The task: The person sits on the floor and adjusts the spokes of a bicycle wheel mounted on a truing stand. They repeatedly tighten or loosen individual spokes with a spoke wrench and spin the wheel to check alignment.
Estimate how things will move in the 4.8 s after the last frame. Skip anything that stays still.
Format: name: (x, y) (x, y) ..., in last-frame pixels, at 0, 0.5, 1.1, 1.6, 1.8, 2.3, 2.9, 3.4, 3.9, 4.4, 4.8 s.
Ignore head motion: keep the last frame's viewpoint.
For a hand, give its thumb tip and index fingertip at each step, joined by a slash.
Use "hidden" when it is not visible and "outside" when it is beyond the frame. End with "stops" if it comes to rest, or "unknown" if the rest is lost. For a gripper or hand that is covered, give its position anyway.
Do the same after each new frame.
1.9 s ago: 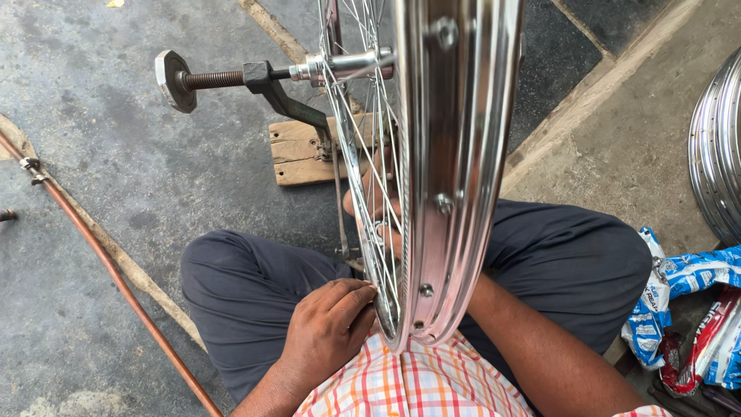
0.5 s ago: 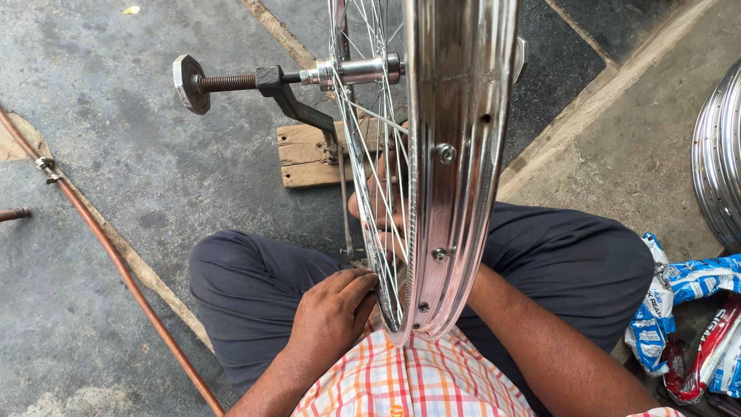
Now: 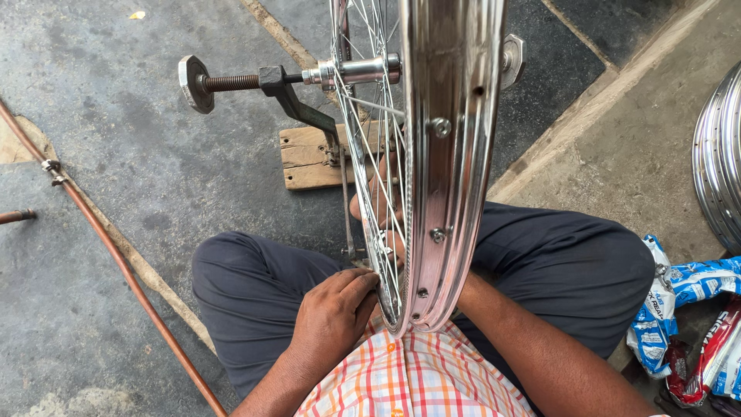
chrome spoked bicycle wheel: (419, 145) (400, 82) (397, 73) (406, 126) (417, 132) (412, 135) (407, 135) (406, 132) (405, 133) (408, 136) (411, 135)
small round metal spoke wrench: (383, 241) (382, 236) (380, 230) (392, 211) (377, 236) (375, 232) (373, 239) (374, 231) (368, 232) (376, 229) (379, 235)
left hand: (376, 294)/(373, 278) (380, 277)/(378, 261) (374, 255)/(371, 240) (384, 311)/(377, 289) (382, 304)/(377, 286) (380, 302)/(376, 285) (379, 303)/(375, 285) (381, 304)/(377, 288) (383, 310)/(378, 293) stops
right hand: (390, 248)/(378, 243) (380, 238)/(370, 233) (373, 225)/(364, 218) (401, 215)/(397, 217) (388, 242)/(385, 242) (381, 245)/(377, 243) (381, 245)/(375, 240) (382, 239)/(375, 232) (373, 236)/(365, 226) (365, 228)/(356, 216) (376, 237)/(365, 223)

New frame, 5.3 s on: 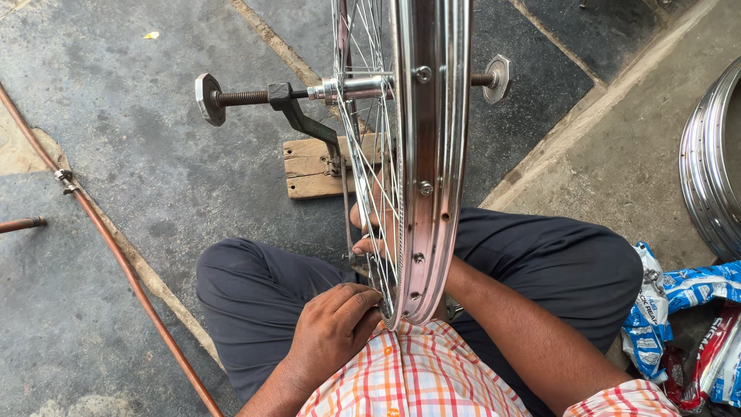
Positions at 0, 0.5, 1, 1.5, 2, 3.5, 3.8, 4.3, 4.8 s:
chrome spoked bicycle wheel: (403, 145) (398, 143) (393, 142) (404, 146) (408, 150) (403, 148) (404, 148) (389, 118) (387, 97)
left hand: (383, 313)/(378, 298) (381, 309)/(377, 295) (385, 321)/(377, 302) (387, 325)/(378, 303) (389, 327)/(379, 304) (378, 309)/(375, 292) (380, 310)/(376, 295) (375, 310)/(374, 293) (380, 295)/(375, 285)
right hand: (354, 253)/(367, 235) (369, 248)/(364, 240) (392, 220)/(386, 219) (373, 241)/(367, 236) (362, 244)/(359, 231) (378, 248)/(374, 229) (376, 255)/(370, 233) (378, 251)/(364, 234) (381, 263)/(361, 254)

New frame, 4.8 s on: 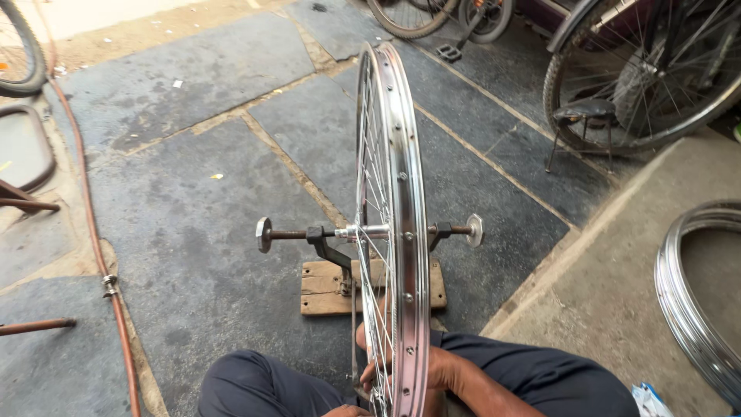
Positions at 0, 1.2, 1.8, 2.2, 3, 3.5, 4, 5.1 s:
chrome spoked bicycle wheel: (394, 232) (402, 219) (391, 222) (390, 225) (391, 256) stops
left hand: outside/(376, 416) (371, 352)/(368, 337) (337, 230)/(337, 219) (331, 237)/(336, 211) (322, 241)/(331, 215) (324, 242)/(332, 215) (338, 337)/(332, 318) (348, 377)/(347, 371)
right hand: (383, 390)/(364, 379) (431, 291)/(418, 295) (393, 140)/(395, 112) (387, 239)/(387, 206) (412, 352)/(414, 343) (416, 340)/(418, 337) (414, 369)/(417, 351) (410, 380)/(417, 377)

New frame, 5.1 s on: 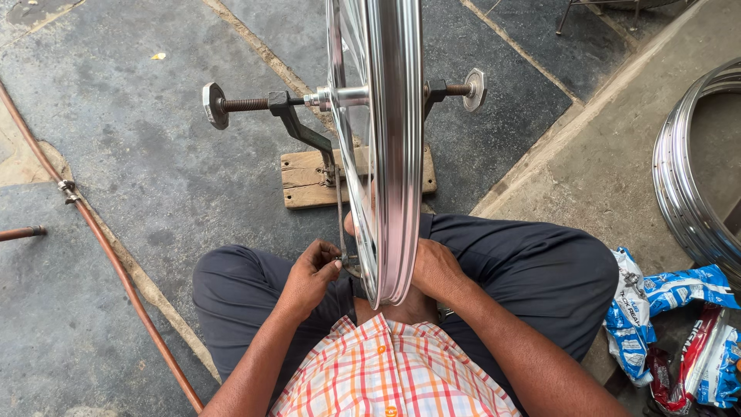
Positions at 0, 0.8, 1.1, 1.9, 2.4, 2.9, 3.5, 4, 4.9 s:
chrome spoked bicycle wheel: (377, 137) (377, 137) (377, 137) (377, 137) (377, 137) (377, 137) (378, 147) (380, 149) (385, 154)
left hand: (340, 261)/(339, 257) (336, 251)/(336, 252) (335, 249)/(338, 260) (334, 251)/(333, 251) (334, 251)/(334, 259) (335, 249)/(333, 253) (366, 299)/(365, 280) (369, 300)/(366, 286) (369, 302)/(366, 288)
right hand: (399, 260)/(406, 257) (398, 256)/(404, 253) (395, 251)/(392, 260) (398, 255)/(393, 260) (401, 251)/(395, 258) stops

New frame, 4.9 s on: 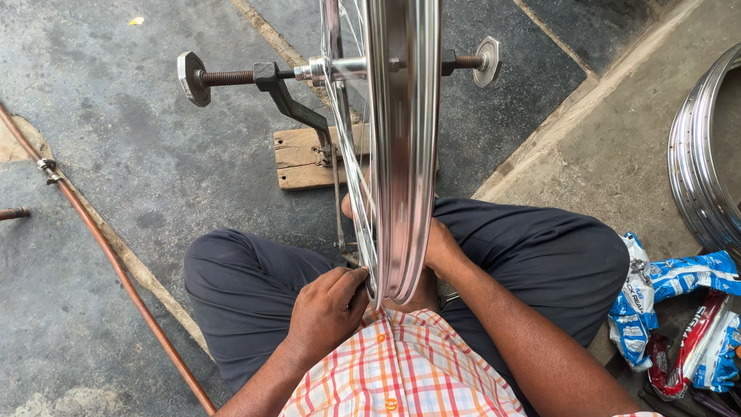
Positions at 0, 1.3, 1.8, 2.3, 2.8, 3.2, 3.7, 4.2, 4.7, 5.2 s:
chrome spoked bicycle wheel: (384, 133) (390, 135) (396, 137) (400, 137) (396, 135) (394, 136) (392, 135) (384, 134) stops
right hand: (404, 231)/(404, 229) (409, 221)/(413, 215) (385, 229)/(379, 227) (377, 235)/(372, 232) (376, 234)/(371, 231) (378, 227)/(373, 223) (377, 233)/(372, 228) (377, 235)/(375, 226) (369, 244)/(366, 236) (385, 229)/(378, 222)

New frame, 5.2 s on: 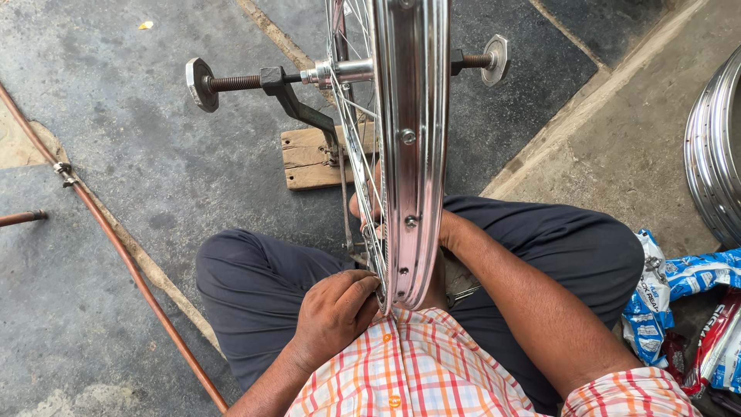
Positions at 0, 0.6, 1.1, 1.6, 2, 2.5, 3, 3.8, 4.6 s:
small round metal spoke wrench: (372, 232) (380, 207) (380, 226) (371, 222) (376, 221) (377, 222) (378, 225) (370, 218) (373, 218)
left hand: (379, 294)/(375, 281) (376, 292)/(372, 276) (379, 293)/(374, 277) (379, 295)/(375, 280) (379, 293)/(375, 279) (379, 290)/(375, 277) (379, 293)/(375, 277) (393, 316)/(378, 295) (399, 317)/(383, 299)
right hand: (392, 228)/(386, 220) (404, 196)/(398, 197) (385, 221)/(381, 224) (388, 211)/(386, 214) (384, 210)/(382, 212) (386, 218)/(384, 218) (385, 230)/(383, 231) (386, 210)/(384, 211) (382, 191)/(380, 192)

